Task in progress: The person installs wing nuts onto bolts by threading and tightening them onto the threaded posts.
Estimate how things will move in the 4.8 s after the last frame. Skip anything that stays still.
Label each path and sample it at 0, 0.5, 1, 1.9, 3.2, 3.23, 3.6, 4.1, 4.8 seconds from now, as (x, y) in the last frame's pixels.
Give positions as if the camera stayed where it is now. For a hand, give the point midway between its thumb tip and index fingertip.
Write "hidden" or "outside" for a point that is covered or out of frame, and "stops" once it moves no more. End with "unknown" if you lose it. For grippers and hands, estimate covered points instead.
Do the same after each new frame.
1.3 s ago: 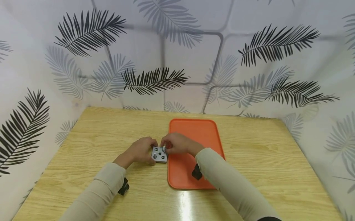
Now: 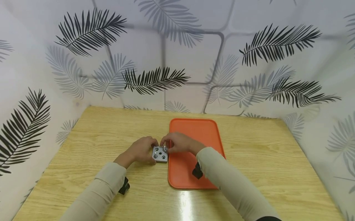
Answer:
right hand: (167, 146) (169, 145) (166, 146) (166, 142) (170, 146) (171, 146) (172, 146) (171, 146) (189, 141)

